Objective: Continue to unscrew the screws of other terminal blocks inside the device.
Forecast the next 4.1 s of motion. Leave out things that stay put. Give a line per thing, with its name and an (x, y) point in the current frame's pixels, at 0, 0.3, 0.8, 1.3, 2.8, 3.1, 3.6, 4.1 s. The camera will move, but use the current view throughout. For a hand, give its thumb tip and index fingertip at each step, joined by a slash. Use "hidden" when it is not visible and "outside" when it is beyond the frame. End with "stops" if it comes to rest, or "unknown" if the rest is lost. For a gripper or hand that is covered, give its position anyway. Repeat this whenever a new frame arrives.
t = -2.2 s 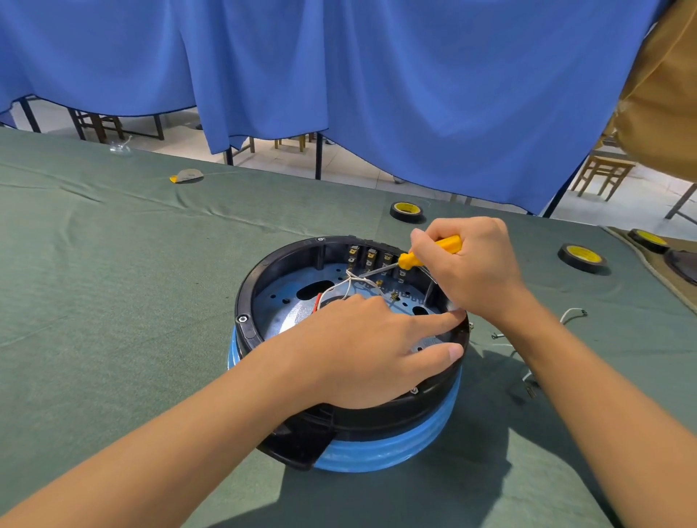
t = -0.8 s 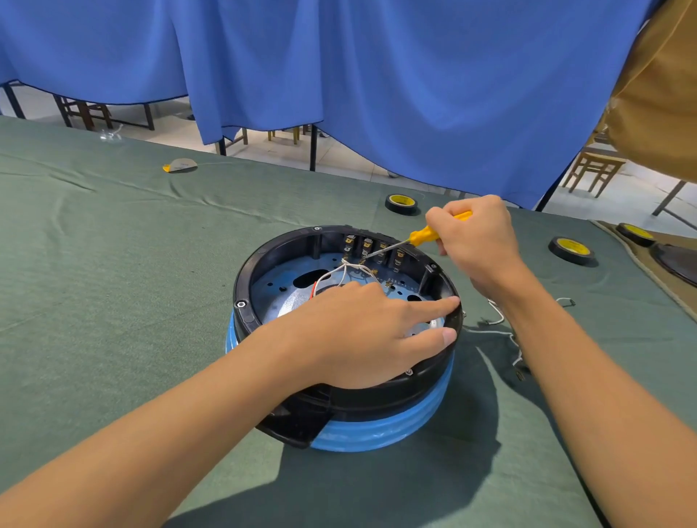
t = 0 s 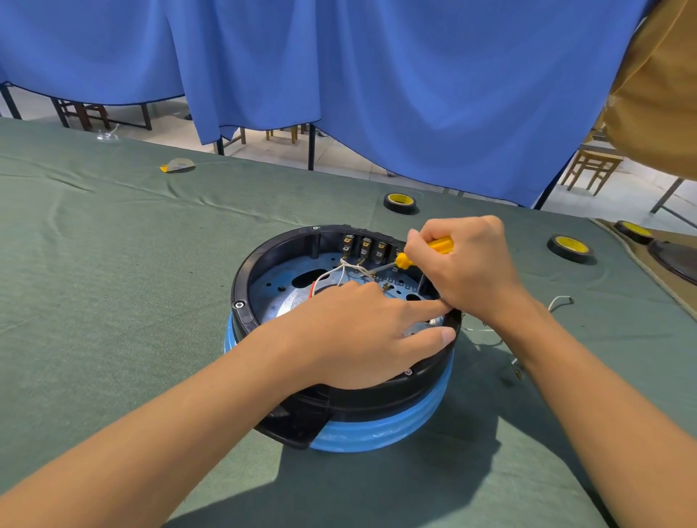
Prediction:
yellow-handled screwdriver: (407, 259) (417, 239) (391, 258) (409, 242) (389, 227) (399, 241) (377, 248) (448, 245)
left hand: (454, 324)/(466, 295) (453, 319)/(465, 284) (454, 322)/(447, 324) (453, 320)/(469, 282) (452, 322)/(469, 282) (452, 319)/(467, 281) (452, 326)/(467, 292) (424, 294)/(381, 323)
right hand: (410, 224)/(416, 259) (423, 202)/(421, 238) (388, 226)/(402, 262) (410, 205)/(415, 244) (387, 198)/(395, 229) (397, 210)/(409, 241) (372, 213)/(384, 246) (458, 211)/(455, 253)

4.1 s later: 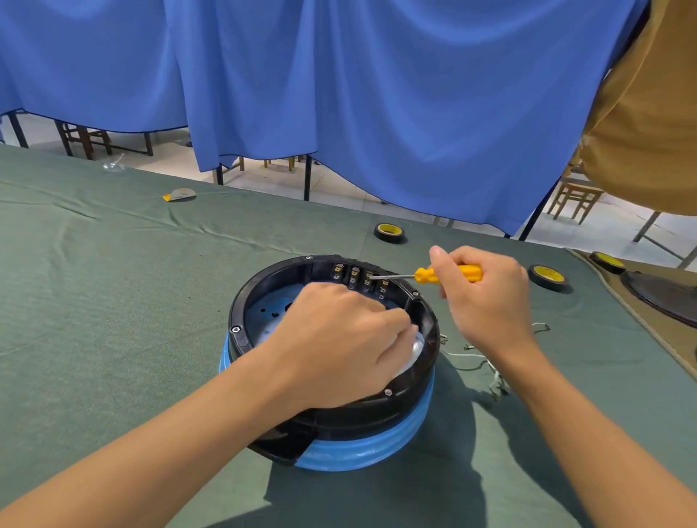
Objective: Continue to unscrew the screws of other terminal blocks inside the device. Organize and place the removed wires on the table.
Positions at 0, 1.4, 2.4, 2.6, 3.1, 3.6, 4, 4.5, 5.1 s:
yellow-handled screwdriver: (427, 275) (370, 348) (334, 344) (324, 347) (305, 343) (326, 345) (328, 345) (328, 344) (321, 349)
round black and blue appliance base: (331, 357) (332, 325) stops
left hand: (403, 320)/(365, 346) (282, 282)/(295, 294) (275, 296)/(289, 249) (273, 296)/(299, 267) (270, 295)/(300, 271) stops
right hand: (435, 246)/(433, 283) (373, 334)/(369, 347) (323, 342)/(344, 348) (316, 347)/(340, 362) (313, 369)/(324, 375) (316, 340)/(335, 368) (319, 341)/(334, 363) (320, 341)/(338, 368) (311, 349)/(336, 382)

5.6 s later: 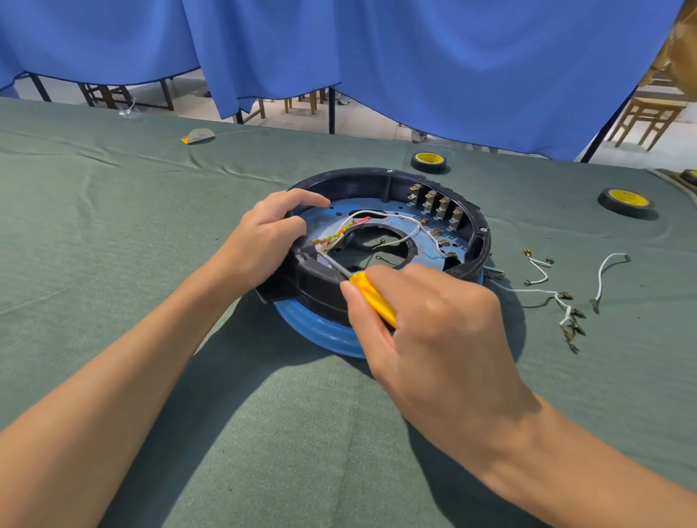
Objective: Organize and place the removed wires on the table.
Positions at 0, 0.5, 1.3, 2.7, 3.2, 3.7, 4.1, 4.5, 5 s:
yellow-handled screwdriver: (360, 283) (365, 281) (366, 285) (327, 274) (366, 274) (364, 276) (363, 278) (352, 277) (488, 152)
right hand: (350, 280)/(385, 318) (353, 280)/(390, 321) (360, 283)/(382, 312) (337, 305)/(346, 314) (350, 270)/(397, 306) (351, 273)/(393, 312) (352, 273)/(392, 315) (339, 283)/(372, 303) (488, 156)/(480, 99)

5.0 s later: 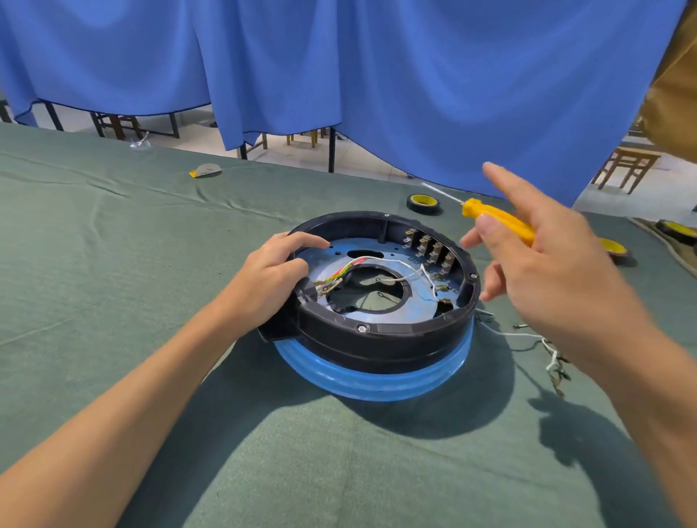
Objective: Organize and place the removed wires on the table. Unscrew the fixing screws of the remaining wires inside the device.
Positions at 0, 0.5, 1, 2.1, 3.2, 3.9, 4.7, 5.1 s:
yellow-handled screwdriver: (477, 210) (401, 228) (406, 174) (421, 171) outside (650, 283) (688, 328) (672, 273)
long white wire harness with terminals: (403, 265) (381, 263) (390, 226) (402, 213) (688, 357) outside (676, 383) (675, 358)
left hand: (300, 269)/(334, 245) (300, 269)/(332, 245) (298, 270)/(331, 245) (297, 265)/(327, 243) (471, 317)/(436, 319) (474, 302)/(452, 297) (381, 267)/(386, 275) (357, 248)/(362, 255)
right hand: (477, 214)/(470, 164) (379, 256)/(386, 249) (419, 209)/(415, 212) (433, 208)/(439, 211) (686, 332)/(695, 372) (635, 297)/(612, 301) (676, 358)/(671, 368) (650, 297)/(641, 302)

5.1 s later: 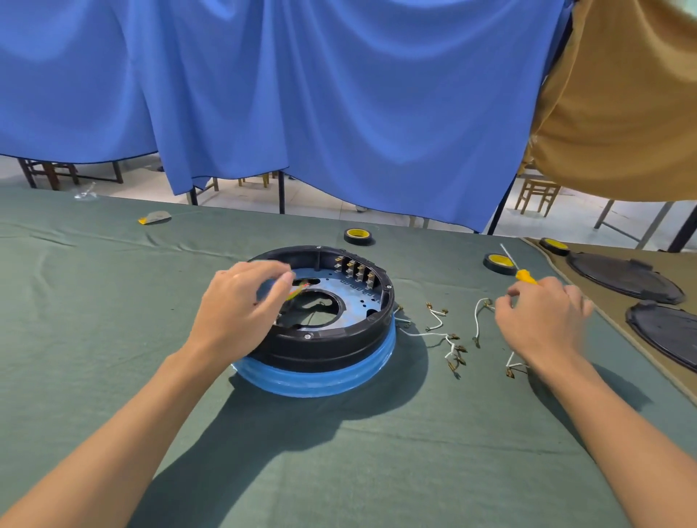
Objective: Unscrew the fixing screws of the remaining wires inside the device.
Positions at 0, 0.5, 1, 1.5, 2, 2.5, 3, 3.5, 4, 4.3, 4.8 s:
yellow-handled screwdriver: (524, 277) (349, 281) (312, 323) (296, 333) (300, 336) (285, 336) (358, 250) (328, 247) (303, 308) (304, 309) (314, 273)
round black and blue appliance base: (311, 318) (310, 319) (312, 319) (315, 319) (313, 319) (313, 319) (311, 319) (303, 324) stops
left hand: (289, 275)/(295, 281) (256, 283)/(270, 274) (249, 287)/(271, 268) (248, 286)/(271, 267) (253, 286)/(274, 269) (250, 287)/(272, 270) (251, 291)/(272, 271) (240, 295)/(261, 272) stops
right hand: (513, 296)/(511, 300) (351, 284)/(341, 267) (309, 321)/(316, 331) (296, 331)/(309, 351) (300, 333)/(308, 351) (293, 362)/(295, 351) (363, 253)/(347, 267) (305, 269)/(319, 257) (302, 321)/(302, 319) (299, 322)/(295, 328) (290, 280)/(291, 284)

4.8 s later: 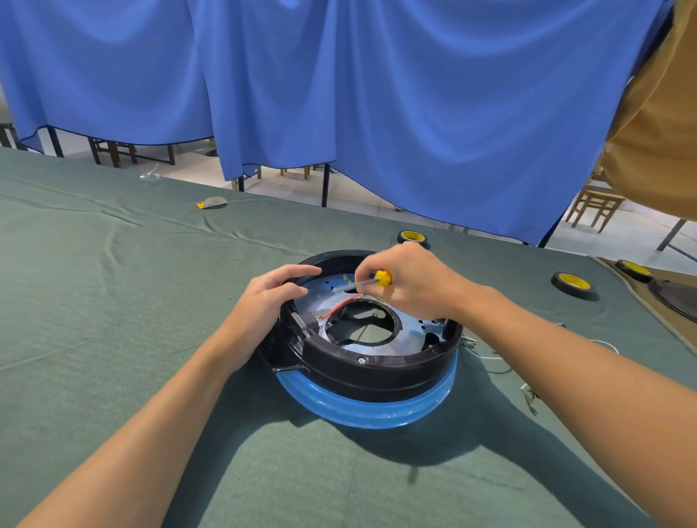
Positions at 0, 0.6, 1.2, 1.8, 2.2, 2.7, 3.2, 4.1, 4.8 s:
yellow-handled screwdriver: (382, 279) (515, 318) (525, 329) (385, 308) (380, 297) (413, 310) (447, 288) (429, 291) (437, 296)
round black and blue appliance base: (364, 335) (365, 334) (364, 333) (357, 334) (355, 339) (351, 319) (360, 317) (359, 309) (353, 317)
yellow-green ground wire: hidden (509, 368) (515, 420) (515, 420) (515, 420) (515, 420) hidden hidden hidden
left hand: (301, 292)/(324, 271) (313, 291)/(330, 281) (305, 291)/(325, 269) (303, 292)/(299, 254) (297, 297)/(313, 260) (284, 271)/(302, 256) (282, 267)/(279, 274) (302, 267)/(297, 293) (335, 281)/(317, 331)
right hand: (356, 283)/(356, 287) (496, 356)/(535, 350) (480, 346)/(524, 357) (371, 308)/(379, 306) (370, 298)/(370, 290) (401, 304)/(401, 297) (440, 281)/(438, 282) (424, 291)/(420, 289) (432, 295)/(429, 292)

